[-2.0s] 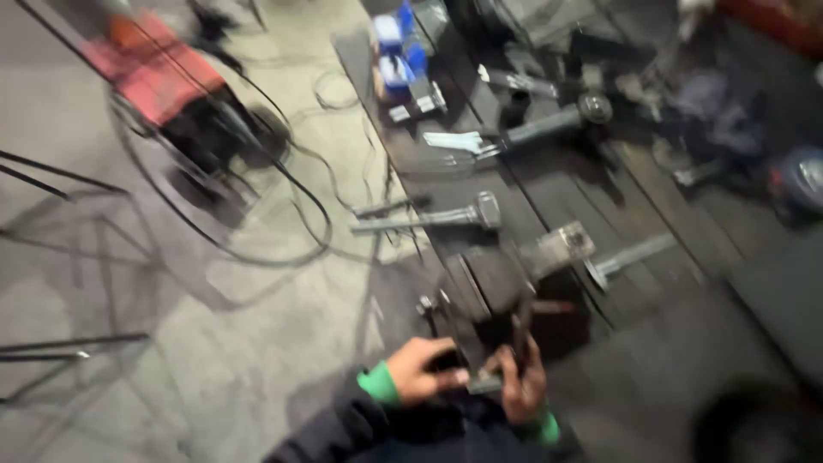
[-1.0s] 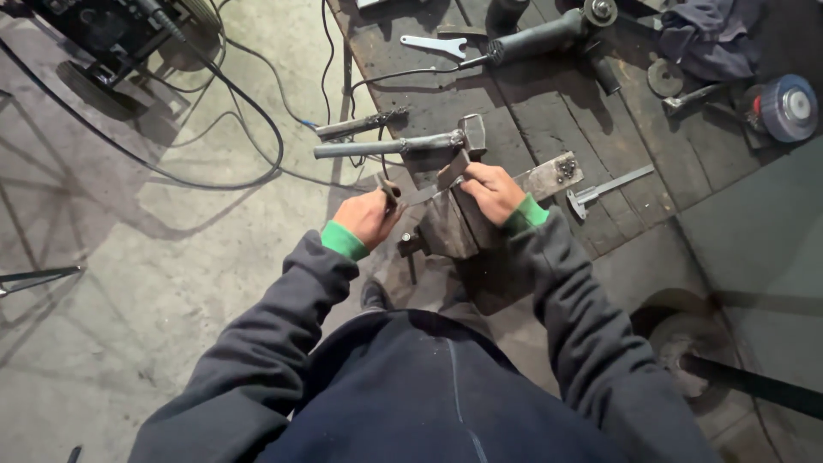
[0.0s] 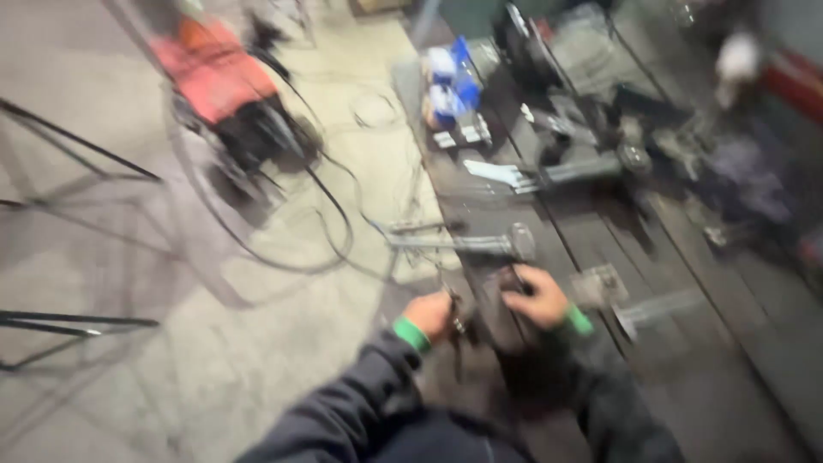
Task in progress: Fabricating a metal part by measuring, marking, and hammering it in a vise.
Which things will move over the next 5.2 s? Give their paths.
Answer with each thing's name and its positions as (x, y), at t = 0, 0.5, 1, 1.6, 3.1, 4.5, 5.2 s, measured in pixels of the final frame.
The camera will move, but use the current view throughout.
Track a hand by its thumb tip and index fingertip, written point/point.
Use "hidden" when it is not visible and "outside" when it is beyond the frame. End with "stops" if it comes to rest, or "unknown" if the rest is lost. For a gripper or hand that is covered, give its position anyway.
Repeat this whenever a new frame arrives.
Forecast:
U-shaped bent flat steel bar: (482, 302) (486, 300) (480, 283) (493, 342) (520, 358) (513, 393) (513, 371)
left hand: (460, 313)/(453, 302) (469, 319)/(454, 305) (464, 293)/(450, 281) (475, 352)/(462, 336) (493, 366)/(478, 348) (473, 363)/(463, 363) (501, 374)/(489, 356)
right hand: (509, 300)/(501, 282) (511, 300)/(501, 285) (504, 282)/(500, 266) (528, 336)/(522, 312) (541, 356)/(550, 339) (540, 385)/(532, 383) (534, 366)/(529, 362)

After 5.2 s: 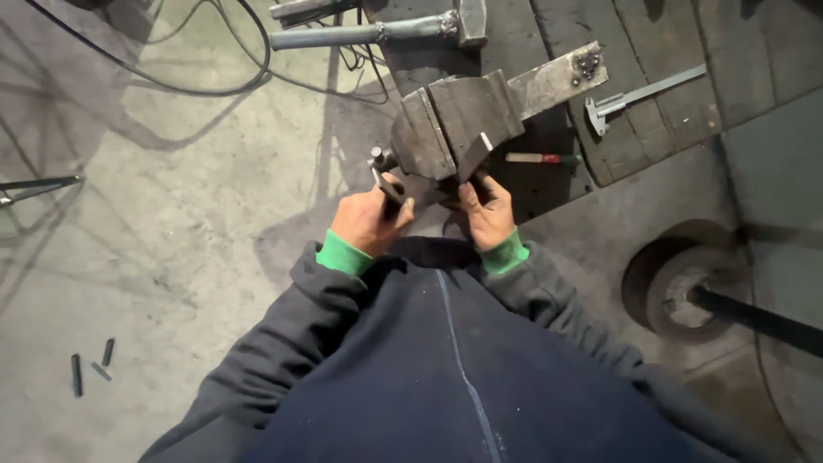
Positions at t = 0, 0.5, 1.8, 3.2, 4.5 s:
U-shaped bent flat steel bar: (435, 195) (424, 185) (373, 180) (389, 183) (401, 181)
steel vise handle rod: (378, 158) (378, 158) (378, 158) (359, 114) (385, 132)
left hand: (414, 205)/(399, 186) (411, 197)/(398, 186) (388, 205)/(401, 186) (324, 50)/(336, 82) (359, 93)/(358, 121)
right hand: (463, 184)/(461, 178) (462, 180)/(458, 167) (441, 171)/(450, 161) (439, 179)/(448, 171) (516, 147)/(513, 127)

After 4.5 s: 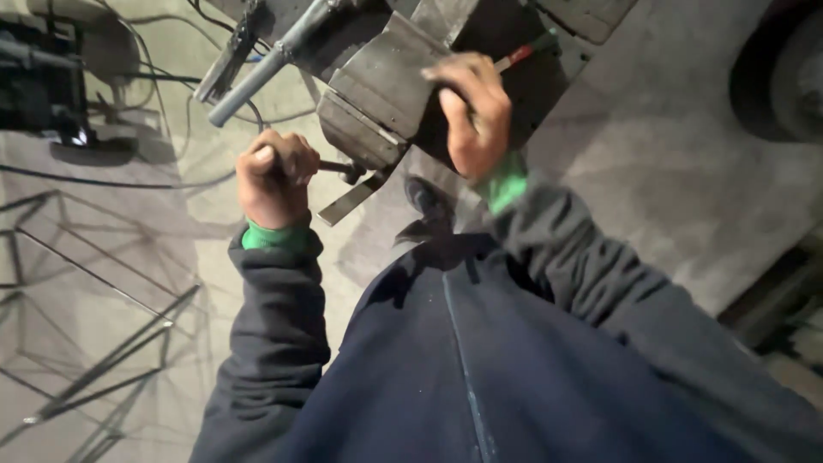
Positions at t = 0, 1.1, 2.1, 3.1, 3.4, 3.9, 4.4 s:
large hammer with steel pipe handle: (276, 58) (276, 58) (276, 58) (276, 58) (276, 58) (276, 58) (303, 31)
steel vise handle rod: (315, 165) (356, 181) (400, 187) (386, 177) (368, 167) stops
left hand: (263, 152)/(285, 172) (335, 175)/(313, 152) (382, 146)/(401, 153) (320, 145)/(328, 147) (321, 108)/(326, 107) (299, 112)/(293, 101) (332, 33)/(304, 16)
right hand: (440, 102)/(426, 83) (366, 93)/(347, 53) (333, 101)/(345, 49) (338, 79)/(342, 49) (329, 79)/(336, 49) (340, 67)/(346, 55) (514, 171)/(499, 166)

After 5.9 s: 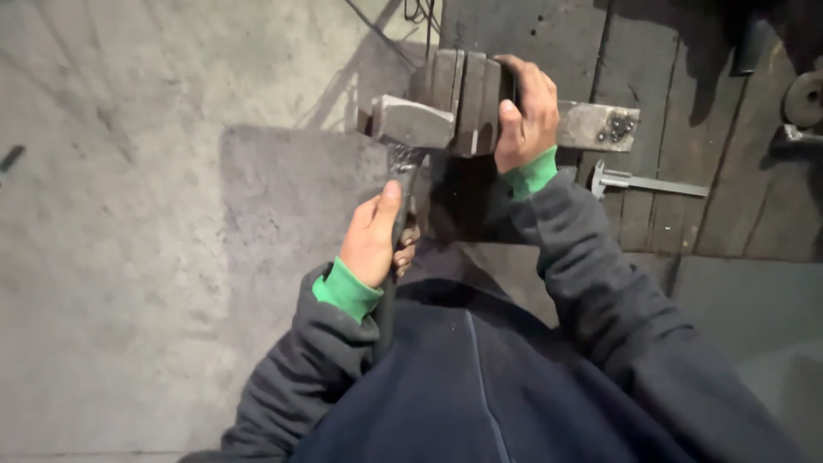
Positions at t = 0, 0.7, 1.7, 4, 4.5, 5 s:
large hammer with steel pipe handle: (401, 180) (383, 191) (392, 194) hidden (384, 183) (383, 177)
left hand: (393, 183)/(413, 220) (371, 203)/(391, 232) (376, 205)/(394, 233) (303, 85)/(305, 48) (382, 214)/(388, 212) (367, 203)/(375, 186)
right hand: (500, 99)/(502, 56) (498, 102)/(502, 61) (502, 103)/(503, 62) (505, 34)/(513, 13) (516, 60)/(521, 22) (516, 61)/(522, 21)

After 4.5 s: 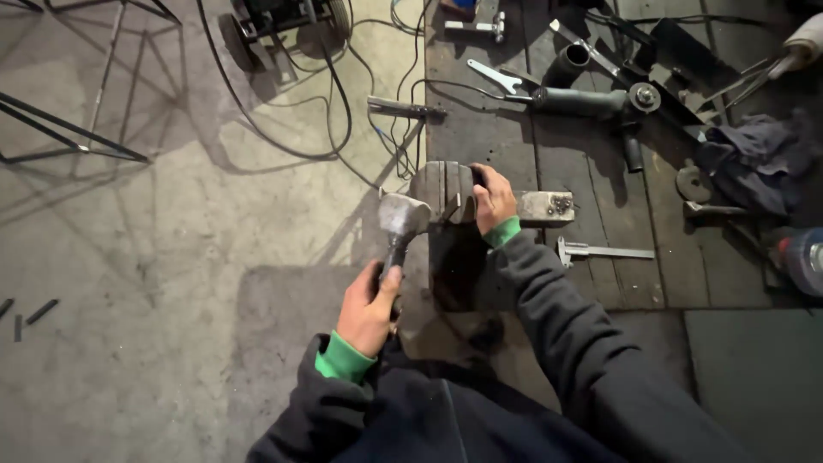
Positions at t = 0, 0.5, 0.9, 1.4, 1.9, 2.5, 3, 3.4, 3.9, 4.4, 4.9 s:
large hammer with steel pipe handle: (396, 255) (394, 259) (357, 314) (398, 356) (395, 355) (393, 359) (410, 335) (462, 312) (467, 286) (457, 284) (503, 274)
left hand: (396, 272)/(399, 278) (384, 274)/(388, 268) (361, 333)/(365, 337) (406, 387)/(390, 380) (405, 388)/(389, 380) (399, 393)/(380, 389) (408, 352)/(398, 338) (463, 327)/(454, 311) (466, 300)/(468, 279) (474, 295)/(483, 274) (531, 281)/(527, 250)
right hand: (475, 186)/(475, 167) (475, 186)/(474, 166) (474, 188)/(473, 167) (471, 185)/(469, 166) (472, 185)/(469, 165) (471, 185)/(469, 166) (473, 189)/(468, 167) (595, 321)/(576, 303) (578, 362)/(562, 350) (574, 328)/(571, 322) (632, 264)/(636, 253)

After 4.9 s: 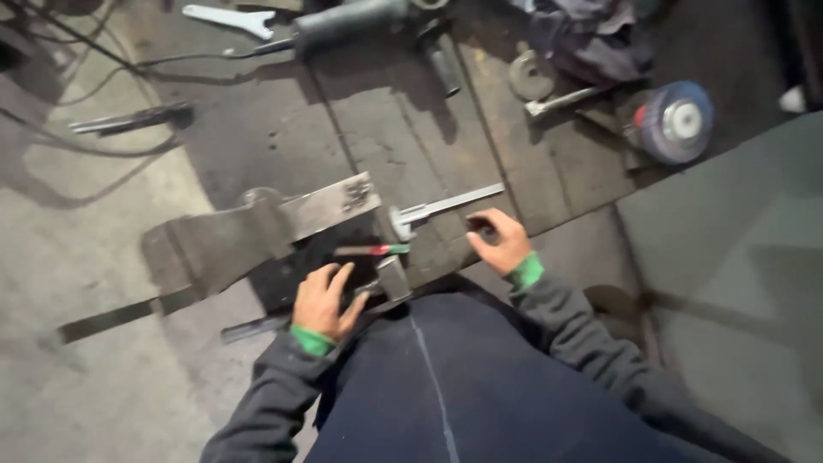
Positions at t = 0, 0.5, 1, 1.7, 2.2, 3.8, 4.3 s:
large hammer with steel pipe handle: (328, 306) (339, 301) (344, 292) (340, 296) (342, 295) (343, 296) (343, 287)
red, white and green marker: (373, 251) (376, 255) (389, 247) stops
silver vernier caliper: (444, 206) (447, 204) (462, 202) stops
left hand: (365, 296)/(349, 264) (384, 298)/(375, 258) (386, 288)/(367, 259) (374, 297)/(345, 279) (376, 293)/(346, 278) (379, 294)/(349, 280) (252, 326)/(240, 330)
right hand: (471, 232)/(473, 216) (459, 207)/(454, 197) (569, 120)/(568, 95) (570, 119)/(568, 98) (593, 101)/(601, 78) (602, 117)/(604, 103) unknown

